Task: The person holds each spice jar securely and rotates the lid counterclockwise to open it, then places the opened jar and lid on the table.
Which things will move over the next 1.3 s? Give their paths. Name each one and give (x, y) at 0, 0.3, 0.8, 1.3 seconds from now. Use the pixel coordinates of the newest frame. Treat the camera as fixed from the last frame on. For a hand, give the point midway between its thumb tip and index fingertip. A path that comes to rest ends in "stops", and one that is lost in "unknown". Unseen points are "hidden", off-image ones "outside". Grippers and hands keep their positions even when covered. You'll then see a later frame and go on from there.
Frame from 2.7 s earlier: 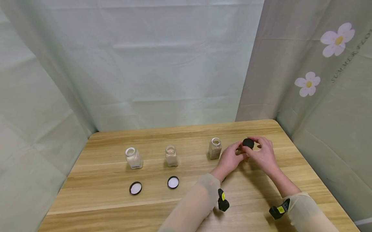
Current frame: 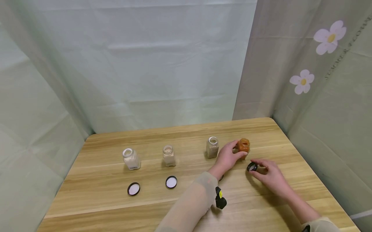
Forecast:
black jar lid with white liner: (252, 167) (248, 169) (248, 171) (247, 173)
right hand: (245, 166) (241, 169) (240, 172) (240, 173)

